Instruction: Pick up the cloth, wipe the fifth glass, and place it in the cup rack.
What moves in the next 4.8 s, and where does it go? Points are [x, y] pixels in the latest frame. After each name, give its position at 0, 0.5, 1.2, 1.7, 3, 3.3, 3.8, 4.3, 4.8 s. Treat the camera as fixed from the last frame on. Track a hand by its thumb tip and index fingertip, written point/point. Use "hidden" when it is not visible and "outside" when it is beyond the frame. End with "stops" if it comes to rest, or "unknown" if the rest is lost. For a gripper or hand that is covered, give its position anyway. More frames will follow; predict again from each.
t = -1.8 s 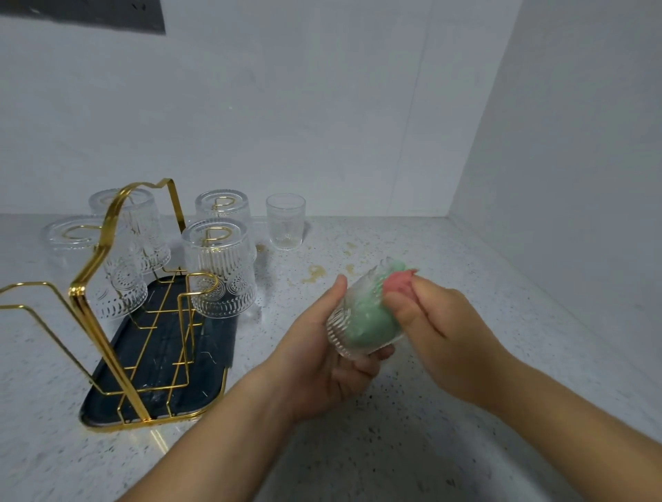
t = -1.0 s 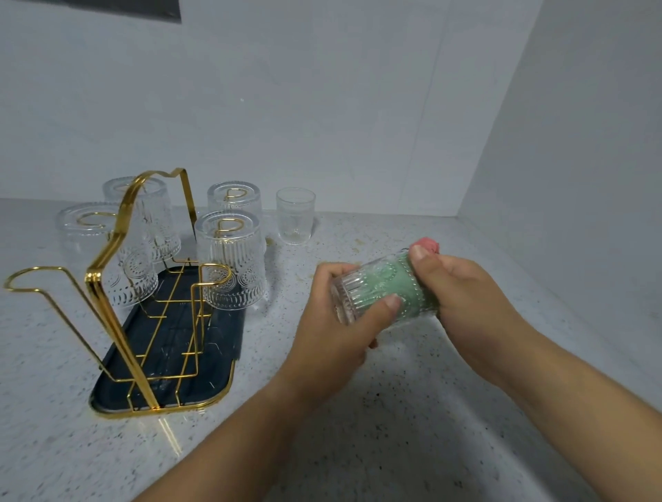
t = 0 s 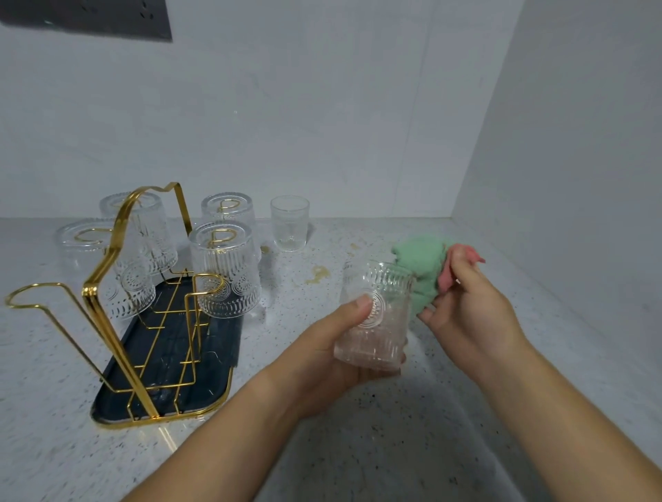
clear ribbed glass: [374, 316] [350, 294] [348, 264] [343, 281] [336, 270] [372, 290] [366, 291] [342, 291] [365, 317]
green and pink cloth: [432, 268] [407, 310] [404, 322] [406, 303] [387, 325] [403, 319] [394, 340] [390, 341] [446, 333]
left hand: [386, 309]/[408, 316] [381, 287]/[369, 277] [389, 247]/[354, 243] [376, 256]/[378, 264] [384, 266]/[337, 247] [407, 296]/[372, 265] [394, 287]/[378, 274] [386, 286]/[346, 272] [416, 317]/[370, 288]
right hand: [450, 245]/[452, 281] [414, 311]/[364, 298] [413, 316]/[365, 293] [402, 303]/[375, 281] [405, 299]/[349, 293] [410, 289]/[354, 284] [402, 295]/[350, 298] [392, 335]/[374, 323] [426, 346]/[416, 362]

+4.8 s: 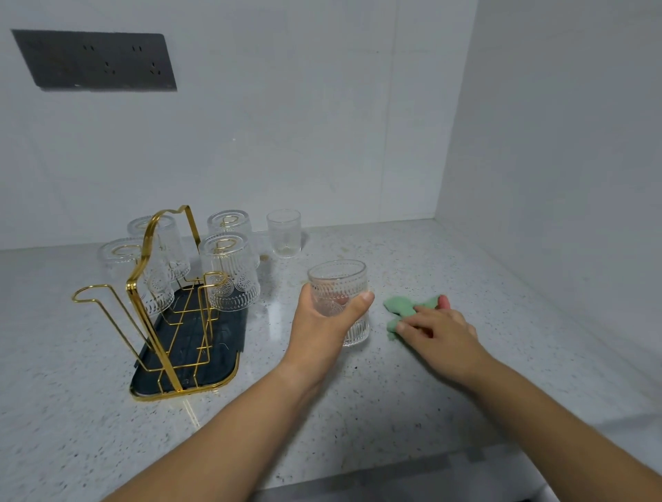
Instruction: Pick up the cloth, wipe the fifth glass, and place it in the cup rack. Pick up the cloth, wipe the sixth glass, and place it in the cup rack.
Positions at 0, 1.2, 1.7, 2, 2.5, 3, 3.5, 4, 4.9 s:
clear ribbed glass: [340, 300] [283, 221] [122, 210] [90, 236] [124, 301] [133, 317] [129, 320] [120, 322] [102, 326]
green and pink cloth: [412, 312] [420, 335] stops
left hand: [377, 295]/[346, 278] [263, 213]/[217, 162] [95, 214]/[103, 190] [59, 248]/[60, 221] [92, 320]/[89, 284] [106, 338]/[102, 300] [106, 342]/[100, 301] [105, 347]/[94, 297] [301, 235]/[292, 240]
right hand: [397, 323]/[391, 339] [296, 194]/[270, 204] [23, 149]/[102, 140] outside/[48, 162] [32, 284]/[75, 240] [51, 291]/[86, 252] [41, 296]/[76, 250] [44, 285]/[70, 246] [344, 235]/[347, 231]

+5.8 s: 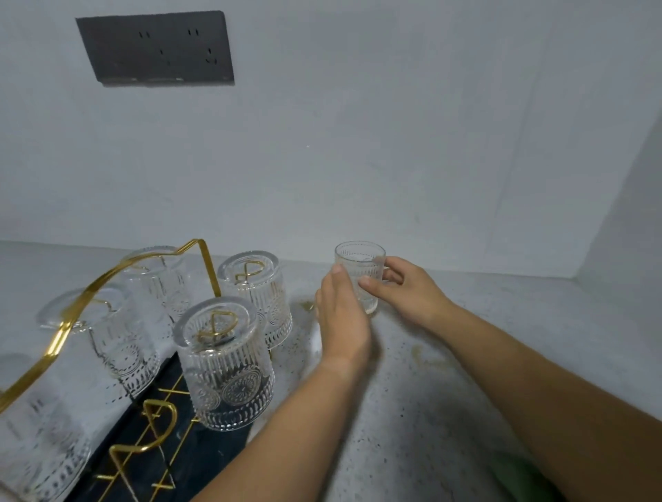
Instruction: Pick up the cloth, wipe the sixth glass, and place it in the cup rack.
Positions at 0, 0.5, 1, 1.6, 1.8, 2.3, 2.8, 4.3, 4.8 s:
clear ribbed glass: [360, 275] [436, 442] [396, 474] outside [401, 487] [391, 476] [383, 481] [376, 465] [369, 451]
green and pink cloth: [522, 479] [522, 479] [531, 480] [514, 394] [448, 391] [460, 341] [458, 358] [433, 439] [418, 447]
left hand: [334, 261]/[346, 261] [447, 437]/[445, 407] [412, 472]/[422, 428] [425, 493]/[445, 449] [414, 466]/[439, 424] [395, 435]/[435, 415] [427, 479]/[425, 414] [373, 405]/[415, 404] [371, 412]/[386, 397]
right hand: [360, 282]/[363, 267] [459, 434]/[431, 408] outside/[509, 478] [551, 424]/[505, 412] [446, 491]/[438, 379] [455, 426]/[448, 342] [441, 455]/[451, 362] outside/[419, 490] outside/[436, 446]

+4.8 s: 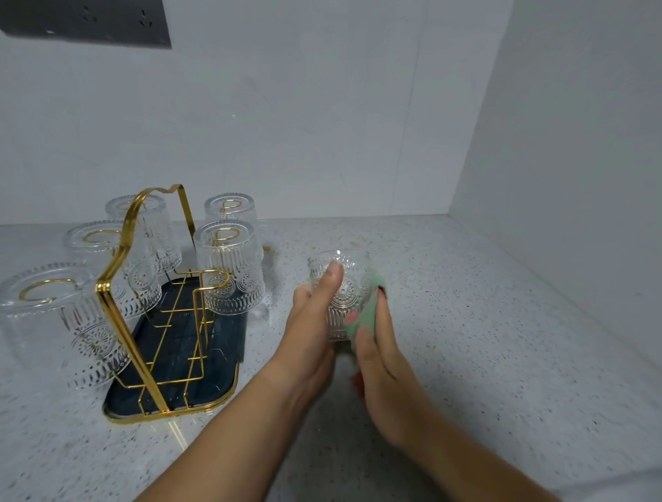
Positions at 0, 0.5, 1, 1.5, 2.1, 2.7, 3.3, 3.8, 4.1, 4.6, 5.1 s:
clear ribbed glass: [341, 295] [348, 295] [369, 303] [373, 306] [373, 311] [396, 329] [404, 314] [388, 323] [390, 311] stops
green and pink cloth: [364, 316] [370, 300] [395, 246] [401, 294] [383, 300] [407, 338] [405, 320] [377, 331] [389, 320] [394, 324] [398, 318]
left hand: [344, 261]/[343, 280] [366, 279]/[350, 283] [371, 278]/[386, 282] [382, 282]/[392, 293] [374, 277]/[388, 283] [407, 318]/[400, 305] [392, 299]/[396, 300] [373, 286]/[410, 319] [374, 276]/[386, 315] [377, 277]/[383, 311] [375, 289]/[381, 300]
right hand: [363, 317]/[379, 276] [368, 293]/[373, 263] [404, 232]/[398, 235] [404, 243]/[382, 260] [398, 275]/[386, 304] [409, 373]/[380, 357] [389, 316]/[378, 318] [374, 361]/[369, 366] [378, 315]/[376, 334] [380, 310]/[378, 330] [382, 313]/[371, 322]

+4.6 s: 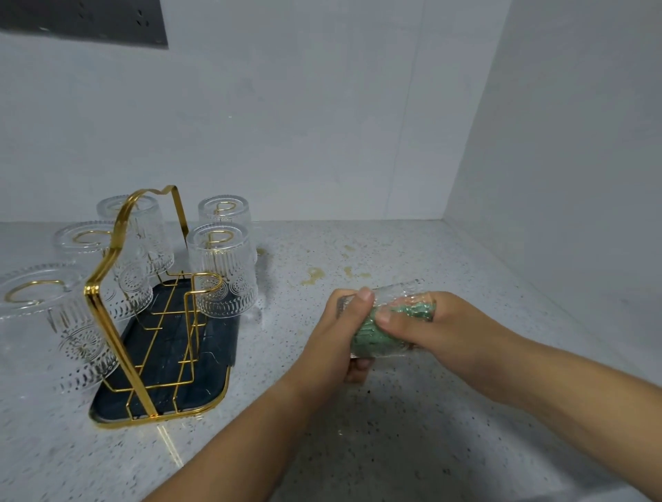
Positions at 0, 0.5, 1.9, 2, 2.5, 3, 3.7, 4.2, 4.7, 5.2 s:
clear ribbed glass: [385, 319] [386, 315] [362, 305] [363, 305] [369, 316] [365, 307] [365, 313] [363, 308] [366, 306] [363, 283]
green and pink cloth: [386, 329] [390, 323] [383, 305] [383, 296] [395, 320] [383, 308] [385, 318] [386, 317] [392, 304] [444, 256]
left hand: [370, 282]/[376, 316] [368, 294]/[374, 305] [343, 276]/[371, 307] [345, 276]/[357, 295] [358, 288]/[389, 325] [350, 274]/[367, 312] [353, 282]/[377, 328] [354, 277]/[380, 330] [360, 275]/[387, 314] [370, 296]/[378, 287]
right hand: [372, 315]/[370, 335] [375, 318]/[363, 327] [382, 290]/[380, 317] [386, 276]/[370, 304] [390, 319]/[389, 341] [383, 304]/[381, 331] [384, 318]/[396, 342] [383, 320]/[380, 339] [390, 308]/[386, 328] [456, 252]/[430, 247]

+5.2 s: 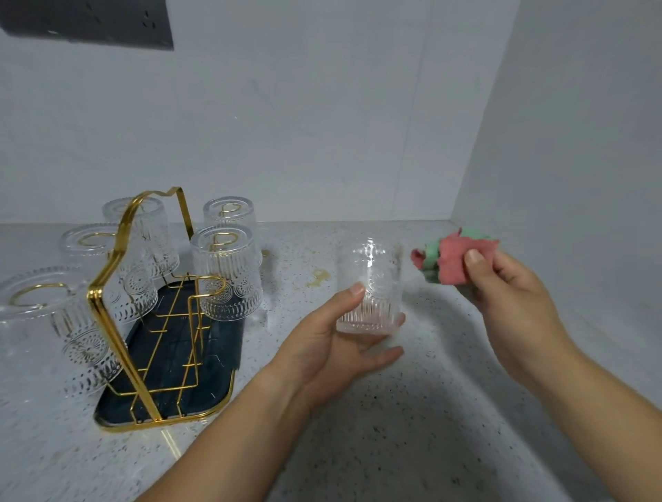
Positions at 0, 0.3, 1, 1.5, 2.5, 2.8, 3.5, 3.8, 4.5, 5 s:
clear ribbed glass: [369, 287] [339, 296] [341, 282] [352, 293] [356, 289] [349, 311] [369, 326] [370, 308] [349, 273] [205, 236]
green and pink cloth: [453, 259] [388, 322] [381, 325] [401, 321] [402, 337] [442, 340] [447, 390] stops
left hand: [377, 300]/[384, 290] [373, 280]/[373, 288] [379, 283]/[367, 277] [397, 293]/[398, 295] [399, 304]/[382, 297] [388, 321]/[365, 300] [407, 339]/[374, 309] [404, 334]/[365, 288] [380, 308]/[327, 254] [250, 273]/[207, 230]
right hand: [466, 254]/[439, 249] [392, 322]/[364, 322] [390, 306]/[356, 306] [410, 301]/[369, 293] [400, 313]/[376, 315] [437, 312]/[423, 324] [426, 326]/[412, 339] [408, 313]/[350, 323] [377, 248]/[367, 224] [172, 236]/[214, 164]

